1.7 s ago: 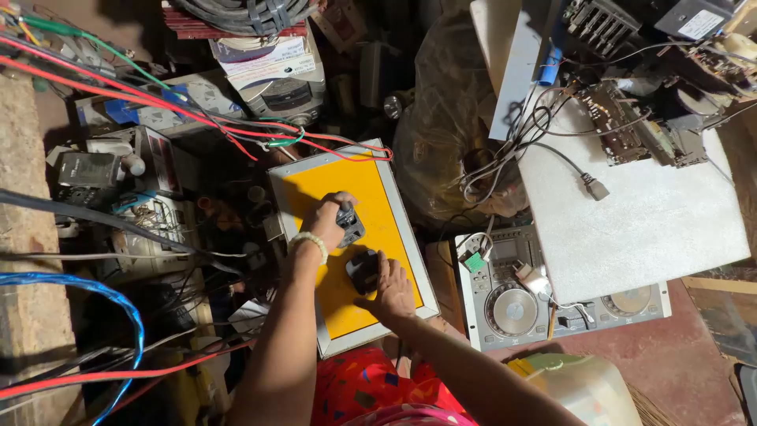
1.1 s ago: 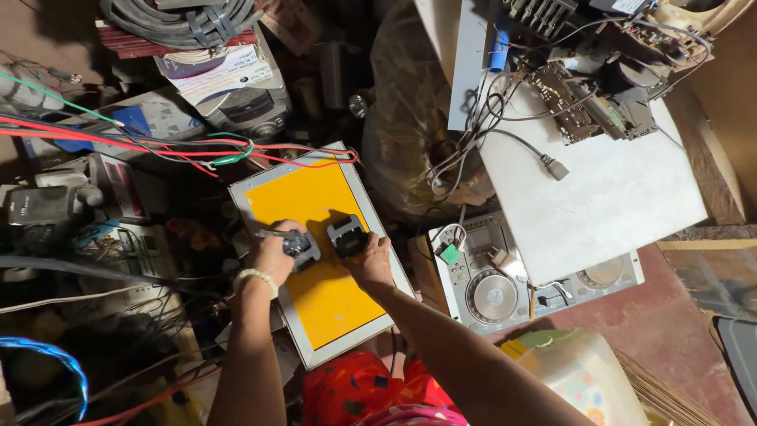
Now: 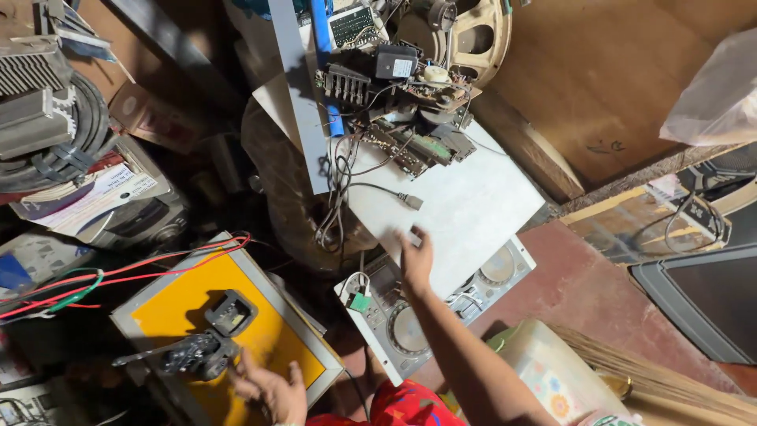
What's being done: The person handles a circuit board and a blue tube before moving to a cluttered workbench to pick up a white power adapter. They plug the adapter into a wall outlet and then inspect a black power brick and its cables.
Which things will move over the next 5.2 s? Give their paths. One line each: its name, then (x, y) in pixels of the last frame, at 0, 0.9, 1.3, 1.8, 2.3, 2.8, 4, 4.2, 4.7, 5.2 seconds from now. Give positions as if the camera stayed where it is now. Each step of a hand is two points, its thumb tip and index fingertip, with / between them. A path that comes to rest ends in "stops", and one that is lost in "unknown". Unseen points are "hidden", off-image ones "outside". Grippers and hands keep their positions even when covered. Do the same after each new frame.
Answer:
brown circuit board assembly: (400, 89) (408, 79) (409, 78) (411, 71) (407, 75) (400, 99) (387, 77) (386, 96) (385, 95) (392, 52)
left hand: (295, 366)/(238, 352) (405, 216)/(378, 172) (408, 145)/(378, 100) (382, 98)/(347, 65) (407, 102)/(379, 106) (402, 129)/(374, 142) (397, 129)/(378, 126) (391, 141)/(374, 139) (395, 146)/(378, 145) (395, 108)/(363, 98)
right hand: (398, 232)/(414, 227) (449, 99)/(448, 99) (452, 99)/(449, 99) (450, 97)/(451, 100) (444, 101)/(445, 107) (422, 138)/(426, 139) (435, 110)/(440, 118) (429, 117)/(431, 122) (434, 117)/(446, 123) (442, 82)/(442, 85)

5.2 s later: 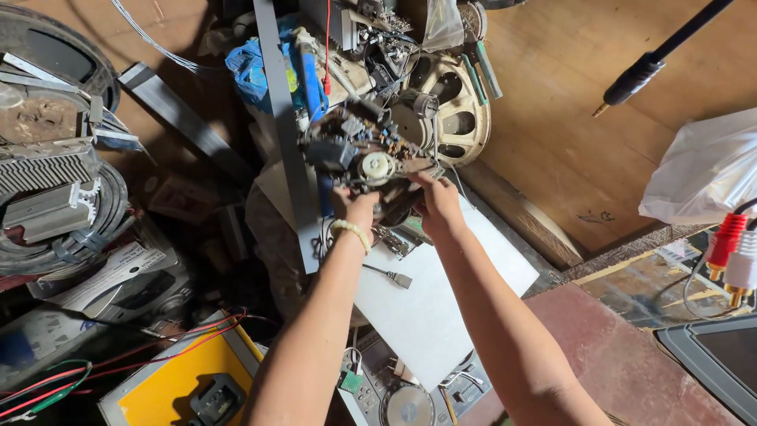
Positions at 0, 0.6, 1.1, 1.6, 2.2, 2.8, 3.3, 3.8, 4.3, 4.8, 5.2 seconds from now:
brown circuit board assembly: (367, 154) (380, 172) (378, 170) (379, 171) (393, 155) (393, 186) (389, 185) (394, 197) stops
left hand: (377, 195)/(350, 185) (373, 196)/(365, 189) (372, 192)/(367, 191) (377, 199)/(374, 192) (392, 200)/(355, 187) (393, 208)/(392, 208) (394, 209)/(390, 202) (408, 217)/(409, 217) (322, 202)/(315, 189) (329, 185)/(306, 181) (320, 197)/(289, 191)
right hand: (416, 175)/(418, 176) (410, 195)/(406, 197) (417, 204)/(415, 213) (414, 189)/(401, 195) (435, 190)/(431, 186) (428, 207)/(418, 210) (430, 204)/(414, 206) (439, 216)/(426, 225) (446, 217)/(424, 228) (443, 226)/(436, 231) (442, 227)/(439, 231)

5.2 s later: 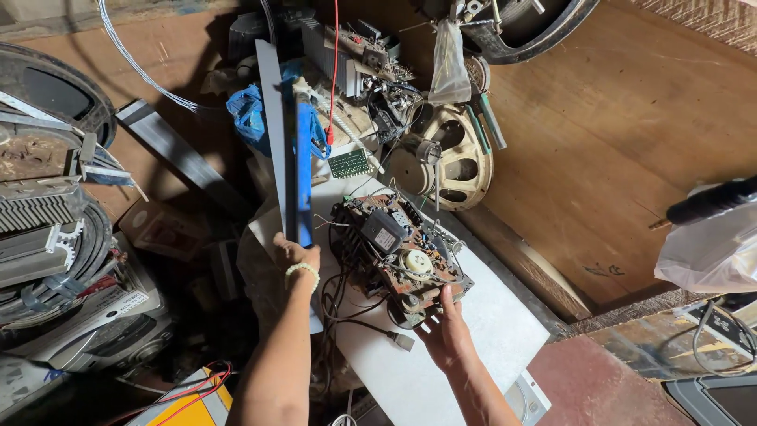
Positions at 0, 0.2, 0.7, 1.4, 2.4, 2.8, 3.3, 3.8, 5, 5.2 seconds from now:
blue tube with grey metal strip: (296, 172) (295, 169) (287, 132) (310, 178) (218, 159) (249, 149) (262, 121) (287, 68) (291, 78) (289, 81)
left hand: (317, 245)/(284, 238) (312, 241)/(296, 238) (308, 214)/(278, 196) (328, 249)/(301, 237) (314, 225)/(296, 201) (336, 220)/(318, 202) (327, 169)/(323, 171) (340, 123)/(338, 120) (353, 126)/(355, 137) (362, 150)/(359, 145)
right hand: (448, 287)/(443, 288) (448, 287)/(442, 286) (436, 303)/(452, 313) (416, 316)/(439, 309) (322, 353)/(321, 311) (345, 333)/(350, 318) (349, 248)/(363, 210) (337, 189)/(348, 141) (342, 204)/(352, 169) (342, 196)/(351, 166)

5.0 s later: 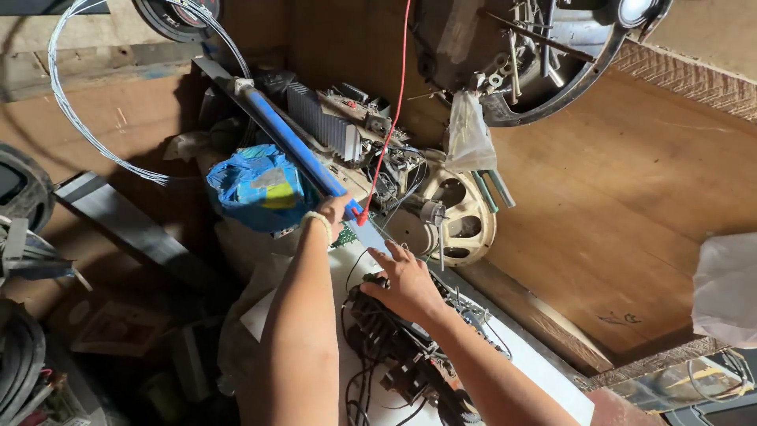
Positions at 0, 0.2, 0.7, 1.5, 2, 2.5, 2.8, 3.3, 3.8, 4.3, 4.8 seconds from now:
blue tube with grey metal strip: (296, 151) (298, 156) (400, 292) (400, 292) (400, 292) (400, 292) hidden hidden hidden hidden hidden
black power cord: (361, 391) (361, 391) (361, 391) (361, 391) (350, 416) outside (426, 412) outside stops
left hand: (349, 190)/(350, 201) (363, 216)/(355, 209) (359, 295)/(340, 278) outside outside outside/(386, 424) (440, 403)/(413, 388) outside outside outside outside
right hand: (365, 290)/(371, 247) (368, 283)/(374, 246) (394, 376)/(402, 311) outside/(457, 414) outside outside outside outside outside outside outside

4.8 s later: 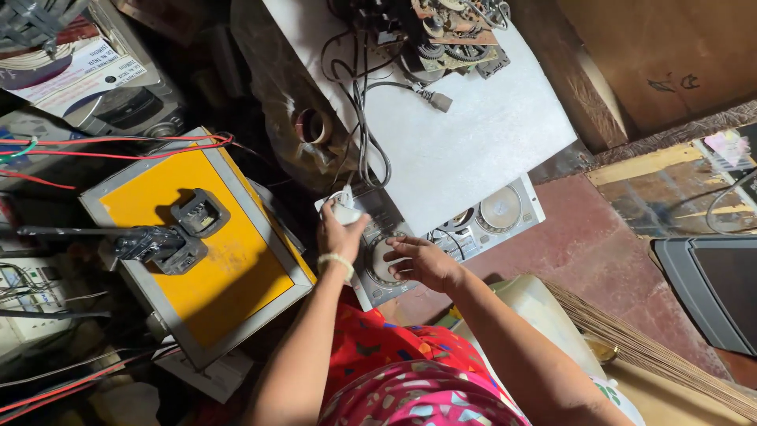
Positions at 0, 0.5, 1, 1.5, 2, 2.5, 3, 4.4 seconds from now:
white power adapter with cable: (345, 214) (356, 229) (378, 273) (343, 321) outside outside outside hidden
left hand: (365, 217)/(333, 202) (364, 239)/(352, 225) (389, 280)/(377, 262) (369, 299)/(343, 281) (244, 413)/(211, 391) outside outside unknown
right hand: (398, 244)/(388, 244) (419, 253)/(415, 250) (410, 254)/(423, 247) (396, 252)/(372, 241) (170, 361)/(162, 344) outside outside outside

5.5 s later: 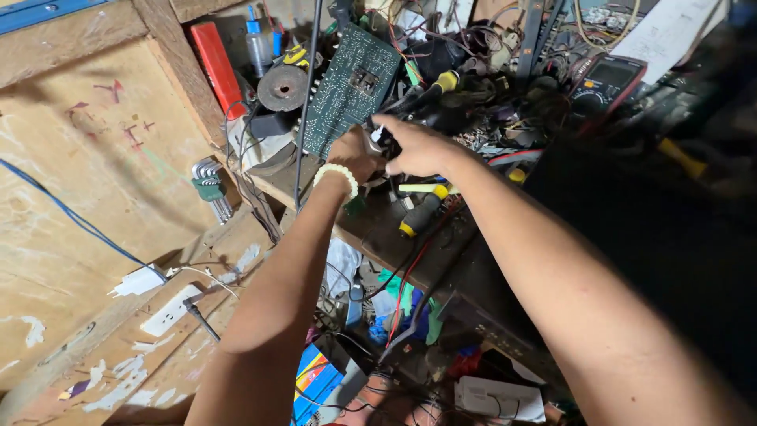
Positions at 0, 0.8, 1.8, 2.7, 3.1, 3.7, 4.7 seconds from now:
white power adapter with cable: (376, 138) (410, 148) (429, 188) (417, 177) (395, 167) (396, 168) (408, 156)
small green module with white cable: (352, 204) (352, 204) (352, 204) (352, 204) hidden hidden (388, 163)
left hand: (383, 162)/(361, 134) (392, 134)/(375, 119) (388, 186)/(374, 150) (361, 192)/(349, 148) (348, 209)/(325, 170) (369, 139)/(357, 115) (368, 185)/(357, 153)
right hand: (388, 171)/(377, 113) (417, 109)/(410, 113) (387, 169)/(378, 155) (386, 124)/(379, 132) (395, 108)/(377, 127) (400, 99)/(384, 115) (413, 85)/(401, 112)

